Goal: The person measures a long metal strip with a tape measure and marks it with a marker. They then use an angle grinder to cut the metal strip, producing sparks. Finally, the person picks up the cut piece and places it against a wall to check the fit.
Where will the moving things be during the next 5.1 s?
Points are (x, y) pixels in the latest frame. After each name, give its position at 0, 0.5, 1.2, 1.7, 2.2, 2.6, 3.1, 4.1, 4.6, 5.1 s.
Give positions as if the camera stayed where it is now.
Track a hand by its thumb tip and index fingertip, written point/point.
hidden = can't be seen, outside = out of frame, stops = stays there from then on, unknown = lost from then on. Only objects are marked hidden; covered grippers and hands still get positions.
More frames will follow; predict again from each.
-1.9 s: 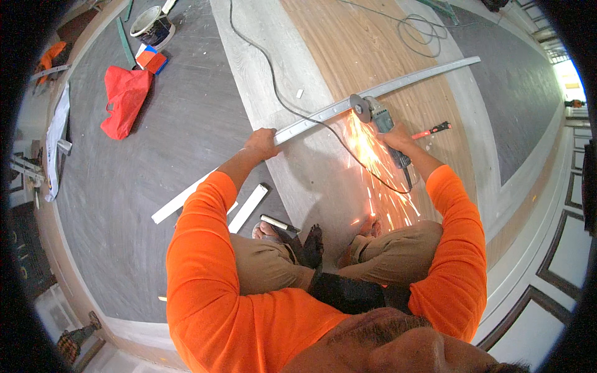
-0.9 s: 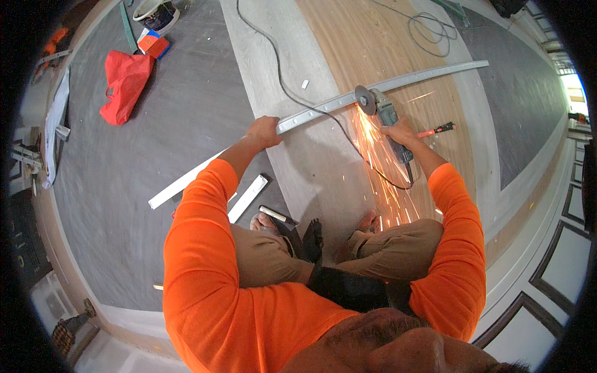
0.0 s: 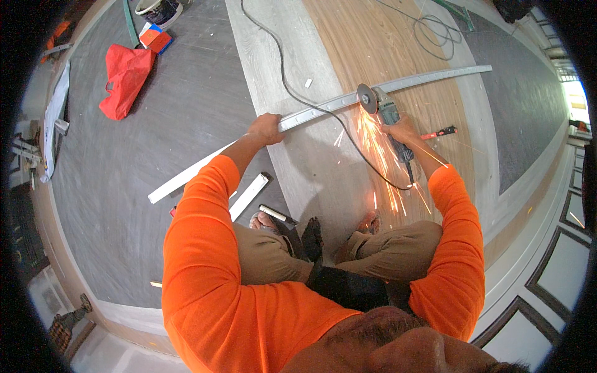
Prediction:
angle grinder: (389, 114) (389, 113) (389, 109) (388, 107) (390, 107) (390, 107) (389, 104) (392, 102) (393, 105) (392, 109)
right hand: (384, 129)/(391, 123) (384, 127)/(391, 122) (384, 124)/(391, 122) (383, 123)/(390, 122) (387, 121)/(395, 117) (384, 123)/(391, 119) (382, 121)/(390, 119) (386, 116)/(397, 113) (388, 120)/(398, 114) (389, 124)/(398, 118)

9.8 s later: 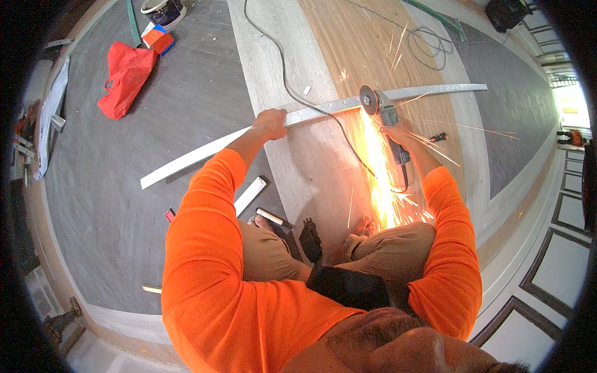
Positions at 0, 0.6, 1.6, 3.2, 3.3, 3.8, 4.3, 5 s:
angle grinder: (388, 116) (388, 115) (388, 113) (389, 108) (394, 104) (399, 113) (392, 119) (388, 120)
left hand: (283, 130)/(281, 119) (285, 130)/(280, 119) (284, 129)/(282, 118) (284, 128)/(282, 116) (287, 128)/(282, 113) (290, 117)/(282, 103) (296, 119)/(288, 110) (294, 120)/(287, 112)
right hand: (383, 131)/(389, 129) (382, 130)/(389, 129) (381, 129)/(389, 128) (382, 120)/(391, 117) (387, 118)/(395, 115) (392, 125)/(399, 122) (385, 130)/(395, 130) (382, 133)/(395, 131)

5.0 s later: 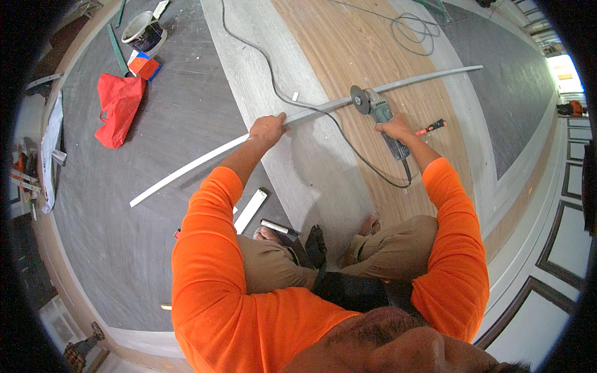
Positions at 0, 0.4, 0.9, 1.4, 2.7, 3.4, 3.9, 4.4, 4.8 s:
angle grinder: (382, 116) (380, 115) (380, 113) (380, 111) (392, 109) (397, 111) (384, 109) (376, 104) (336, 105)
long metal strip: (292, 118) (292, 118) (292, 117) (292, 117) (235, 136) (232, 136) (228, 141) stops
left hand: (288, 128)/(280, 120) (287, 127)/(279, 120) (288, 126)/(280, 119) (288, 127)/(282, 119) (262, 128)/(254, 120) (279, 123)/(269, 114) (384, 143)/(364, 137) (384, 144)/(378, 139) (343, 155)/(335, 145)
right hand: (378, 129)/(390, 125) (376, 128)/(389, 124) (376, 127)/(386, 122) (375, 125)/(385, 125) (382, 111)/(383, 118) (387, 111)/(386, 115) (375, 108)/(375, 113) (366, 105)/(361, 110) (328, 110)/(324, 112)

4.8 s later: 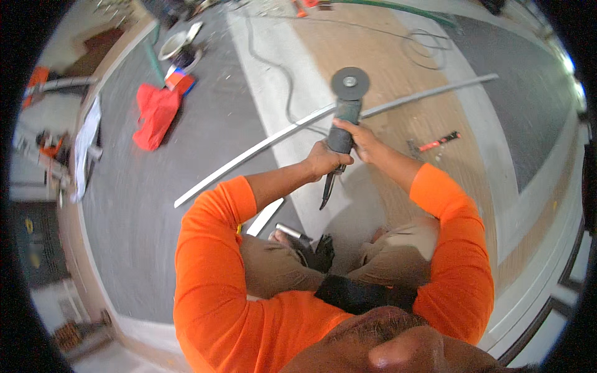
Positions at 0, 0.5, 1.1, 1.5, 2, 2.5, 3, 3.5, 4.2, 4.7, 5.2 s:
angle grinder: (345, 117) (275, 143) (223, 176) (210, 172) (209, 173) (202, 196) (195, 208) (194, 210) (196, 208) (194, 215) (191, 218)
shorter metal strip piece: (431, 92) (431, 92) (434, 96) (440, 74) outside (349, 10) (382, 55) (377, 64) (377, 73) (342, 46) (332, 37)
left hand: (351, 161)/(346, 153) (291, 183)/(282, 170) (245, 200)/(239, 197) (233, 188)/(230, 187) (233, 183)/(233, 183) (226, 198)/(222, 197) (219, 207)/(219, 209) (217, 206)/(216, 209) (219, 205)/(219, 207) (215, 211)/(218, 213) (213, 216)/(214, 218)
right hand: (337, 120)/(336, 124) (381, 133)/(385, 130) (401, 97)/(397, 102) (399, 89)/(400, 95) (348, 39)/(353, 40) (332, 41)/(335, 49) (382, 101)/(391, 102) (427, 171)/(435, 155) (412, 148)/(422, 137) (368, 87)/(379, 81) (360, 78)/(369, 66)

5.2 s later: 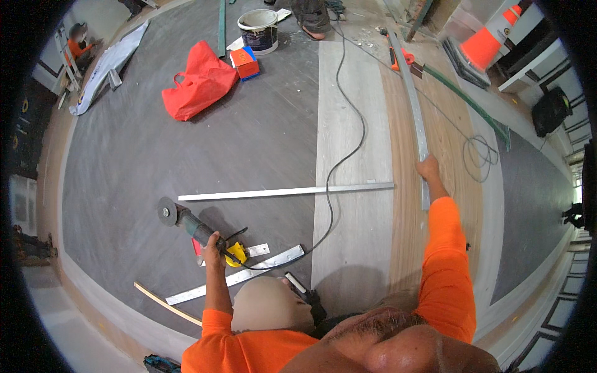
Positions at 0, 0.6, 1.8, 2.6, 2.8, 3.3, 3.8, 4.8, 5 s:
angle grinder: (190, 224) (188, 222) (201, 216) (201, 213) (201, 213) (198, 209) (200, 212) stops
long metal strip: (287, 192) (287, 192) (287, 192) (287, 192) (287, 192) (287, 192) (287, 192) (286, 189) (278, 179)
shorter metal strip piece: (417, 114) (406, 69) (416, 97) stops
left hand: (216, 233)/(216, 234) (215, 232)/(216, 234) (227, 214)/(225, 218) (225, 208)/(222, 212) (225, 207)/(224, 210) (223, 205)/(224, 213) (227, 210)/(220, 219) (264, 181)/(267, 190) (261, 169)/(266, 175)
right hand: (416, 162)/(428, 154) (422, 110)/(429, 105) (417, 245)/(421, 234) (404, 253)/(409, 243) (400, 252)/(405, 242) (401, 254)/(404, 245) (400, 251)/(403, 241) (359, 221)/(351, 216) (363, 223)/(361, 221)

